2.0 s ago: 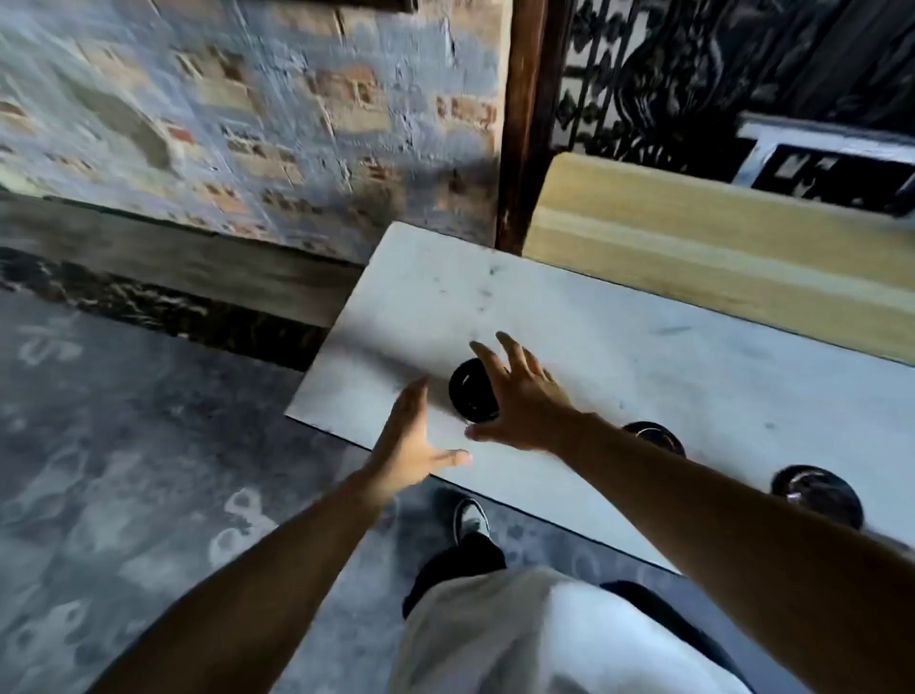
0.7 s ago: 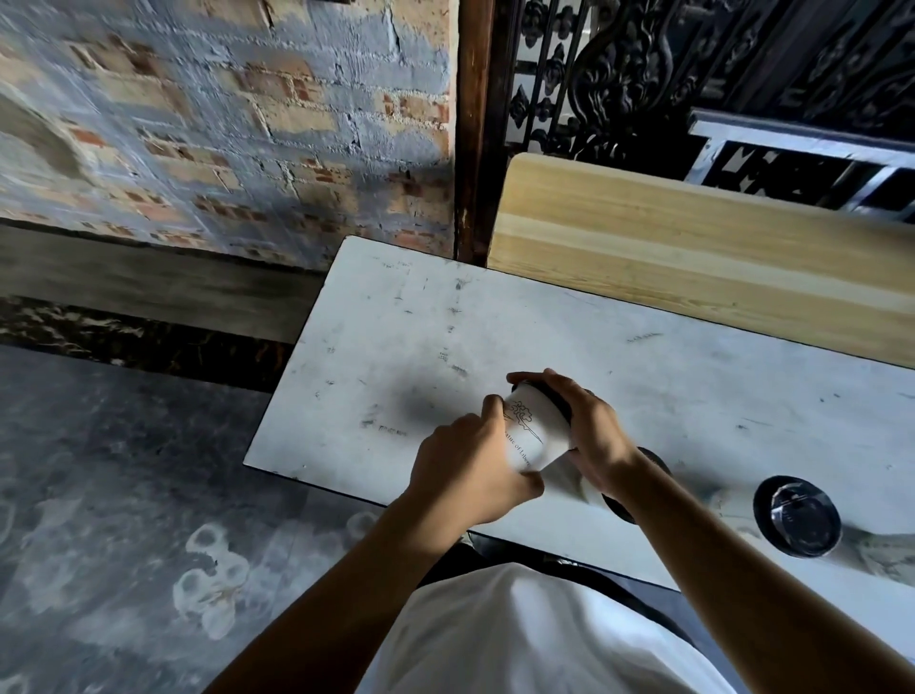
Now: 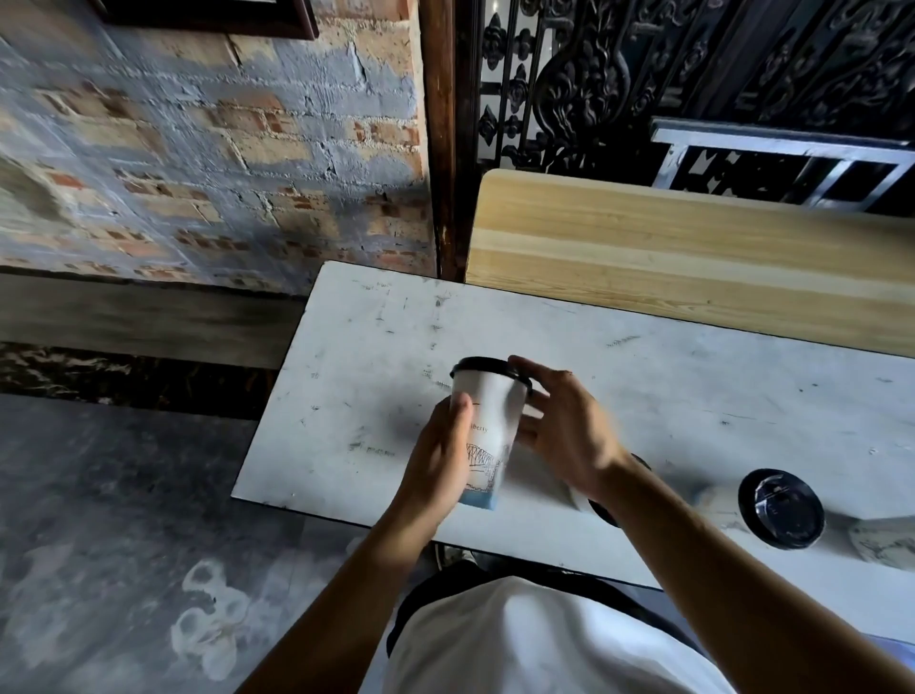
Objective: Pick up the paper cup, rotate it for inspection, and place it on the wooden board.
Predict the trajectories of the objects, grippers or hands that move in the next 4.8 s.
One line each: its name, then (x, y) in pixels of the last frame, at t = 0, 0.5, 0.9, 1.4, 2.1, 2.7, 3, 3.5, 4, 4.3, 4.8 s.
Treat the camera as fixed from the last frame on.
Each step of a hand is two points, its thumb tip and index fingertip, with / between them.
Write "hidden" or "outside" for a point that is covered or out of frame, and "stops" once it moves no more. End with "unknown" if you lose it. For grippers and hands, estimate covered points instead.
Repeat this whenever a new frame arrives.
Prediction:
white printed paper cup with black lid: (486, 431) (498, 442) (510, 448) (530, 443) (534, 424) (545, 422) (547, 415) (539, 408) (546, 397) (553, 398) (563, 395)
left hand: (465, 395)/(487, 400) (465, 407)/(494, 422) (466, 418)/(481, 401) (505, 433)/(498, 417) (492, 408)/(493, 407) (485, 429)/(505, 402) (524, 426)/(511, 410) (480, 434)/(503, 393) (522, 429)/(508, 392) (501, 429)/(517, 391) (528, 431)/(524, 397)
right hand: (538, 369)/(504, 360) (527, 422)/(509, 382) (528, 431)/(519, 398) (565, 413)/(554, 365) (575, 394)/(545, 378) (570, 409)/(550, 376) (574, 423)/(571, 363) (564, 418)/(532, 408) (573, 422)/(561, 389) (569, 428)/(547, 392) (584, 424)/(561, 387)

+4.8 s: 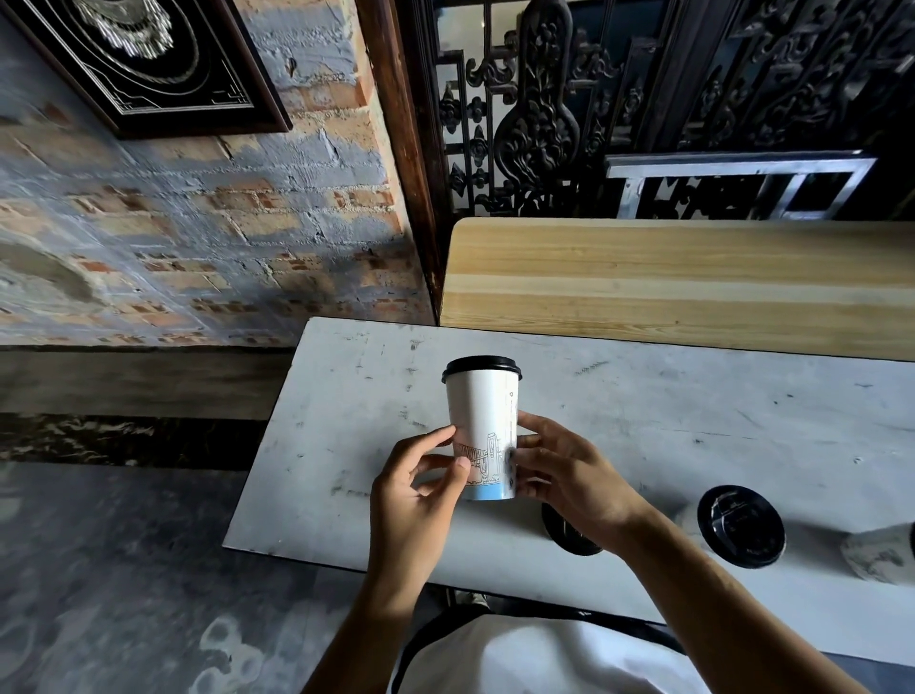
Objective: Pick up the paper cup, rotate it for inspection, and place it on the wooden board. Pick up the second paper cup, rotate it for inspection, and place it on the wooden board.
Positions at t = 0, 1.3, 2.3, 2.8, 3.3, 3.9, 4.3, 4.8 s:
white printed paper cup with black lid: (483, 428) (464, 257) (469, 264) stops
white printed paper cup with black lid: (569, 531) (569, 531) (569, 531) (578, 524) (607, 524) (626, 530) (607, 518) (628, 515)
left hand: (460, 464)/(454, 432) (456, 288)/(444, 257) (537, 575)/(510, 513) (585, 572)/(560, 514) (650, 569)/(596, 516) (666, 540)/(629, 529) (578, 479)/(611, 501) (601, 474)/(625, 509)
right hand: (512, 454)/(496, 420) (473, 288)/(481, 258) (584, 580)/(571, 485) (595, 546)/(576, 469) (632, 443)/(588, 452) (659, 432)/(603, 436) (644, 481)/(620, 445) (665, 497)/(634, 458)

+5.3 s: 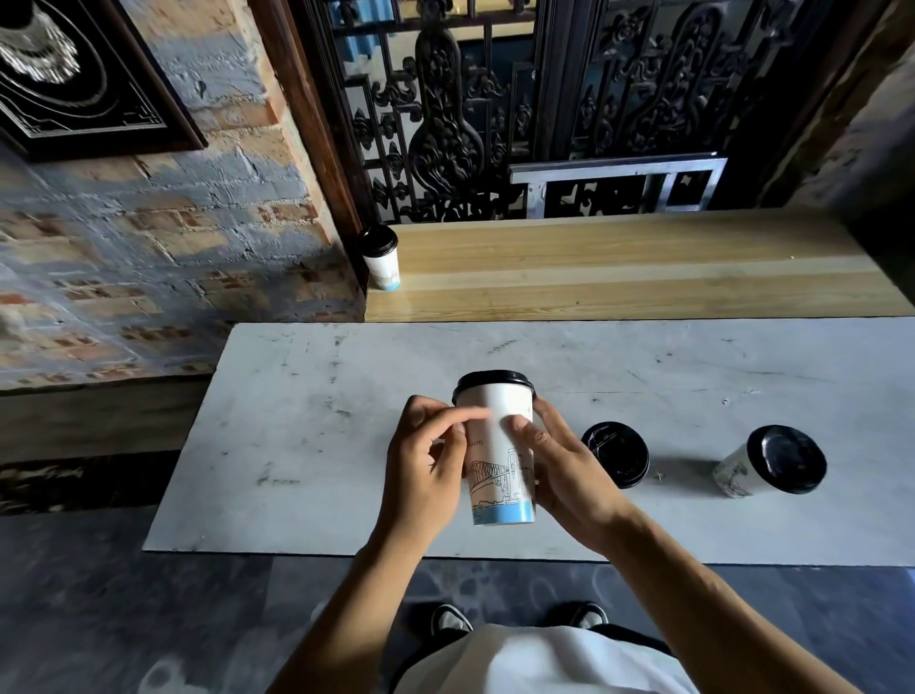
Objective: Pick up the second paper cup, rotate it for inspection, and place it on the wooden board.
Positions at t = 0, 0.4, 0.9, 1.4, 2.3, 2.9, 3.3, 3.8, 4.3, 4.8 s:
white printed paper cup with black lid: (499, 446) (497, 435) (501, 442) (499, 426) (505, 418) (501, 414) (504, 401) (471, 304) (458, 246) (463, 256)
left hand: (453, 423)/(479, 409) (474, 429)/(465, 408) (454, 444)/(483, 429) (467, 437)/(465, 424) (486, 442)/(471, 429) (472, 431)/(471, 432) (472, 429)/(470, 418) (468, 340)/(453, 309) (451, 275)/(448, 255) (458, 299)/(446, 276)
right hand: (508, 421)/(503, 394) (535, 422)/(527, 368) (528, 423)/(504, 414) (535, 425)/(516, 407) (542, 422)/(523, 394) (539, 421)/(521, 389) (531, 416)/(514, 393) (481, 338)/(478, 302) (462, 270)/(469, 244) (476, 293)/(486, 262)

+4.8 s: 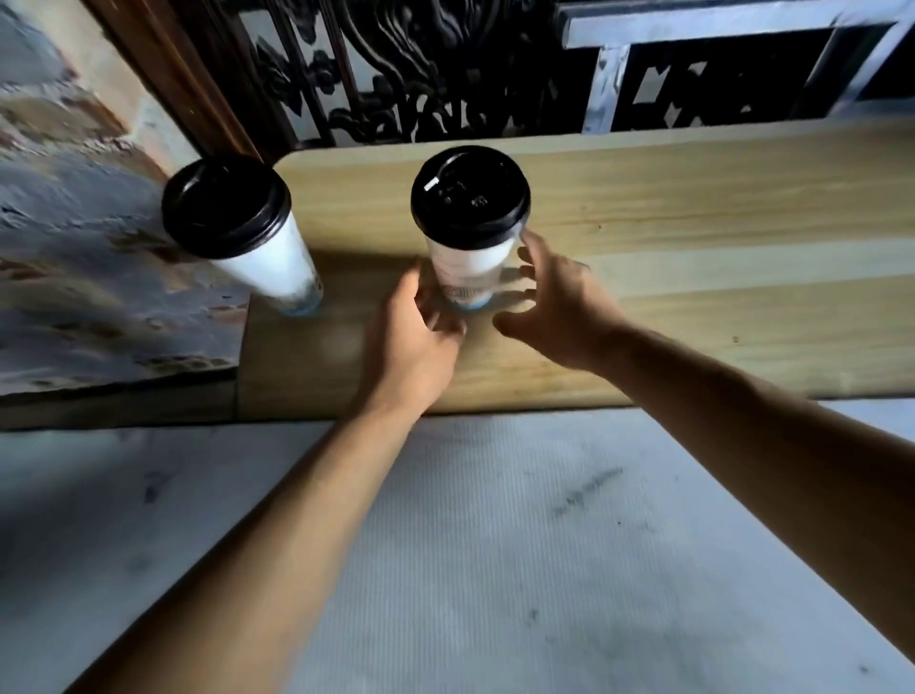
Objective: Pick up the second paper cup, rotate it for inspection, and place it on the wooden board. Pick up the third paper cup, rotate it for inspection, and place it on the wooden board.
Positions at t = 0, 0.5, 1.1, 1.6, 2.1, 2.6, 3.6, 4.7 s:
left hand: (459, 338)/(428, 277) outside/(734, 625) outside unknown
right hand: (504, 324)/(520, 242) outside/(856, 524) unknown

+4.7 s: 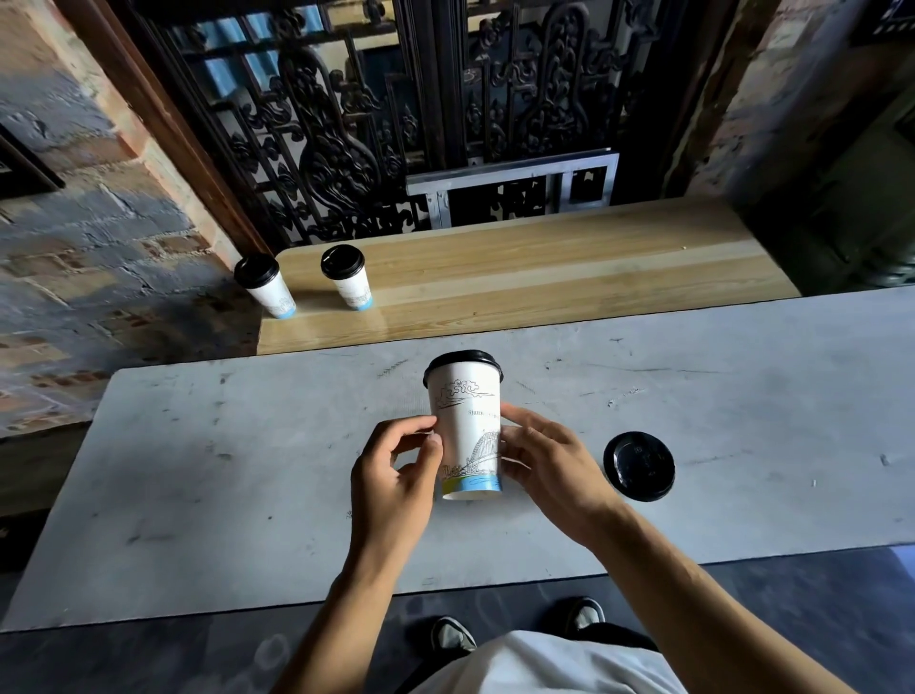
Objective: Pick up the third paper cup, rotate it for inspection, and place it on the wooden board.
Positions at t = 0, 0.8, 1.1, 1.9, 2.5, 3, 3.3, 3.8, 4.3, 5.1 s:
white printed paper cup with black lid: (466, 425) (465, 428) (466, 416) (473, 411) (472, 410) (491, 391) (513, 358) (478, 298) (445, 254) (448, 261)
left hand: (432, 438)/(435, 423) (417, 456)/(437, 431) (439, 442)/(434, 429) (448, 439)/(441, 429) (448, 439)/(441, 430) (459, 423)/(456, 410) (492, 405)/(481, 380) (481, 353)/(462, 318) (447, 287)/(436, 263) (451, 298)/(439, 275)
right hand: (504, 432)/(479, 410) (491, 433)/(471, 416) (504, 427)/(488, 397) (507, 424)/(495, 389) (505, 429)/(494, 387) (518, 414)/(498, 390) (523, 399)/(516, 355) (489, 346)/(485, 320) (447, 287)/(455, 262) (458, 297)/(467, 267)

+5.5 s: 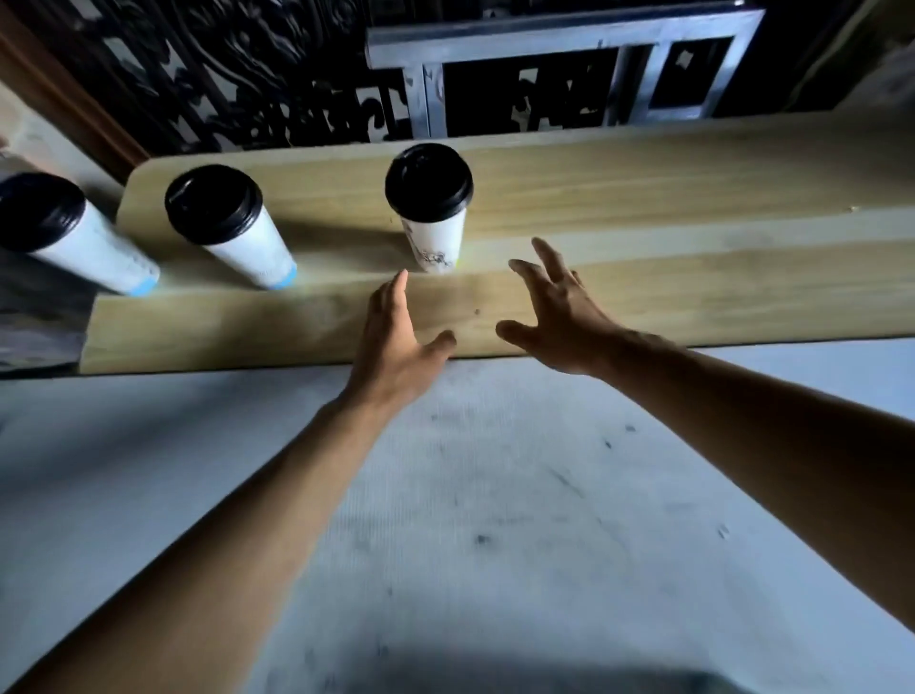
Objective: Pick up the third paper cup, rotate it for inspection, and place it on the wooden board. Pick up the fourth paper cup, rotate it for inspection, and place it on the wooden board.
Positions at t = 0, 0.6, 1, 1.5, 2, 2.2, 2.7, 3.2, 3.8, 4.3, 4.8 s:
left hand: (450, 338)/(400, 273) outside/(631, 644) outside outside outside outside outside outside outside outside outside
right hand: (498, 326)/(517, 259) outside/(890, 522) outside outside outside outside outside outside outside outside outside

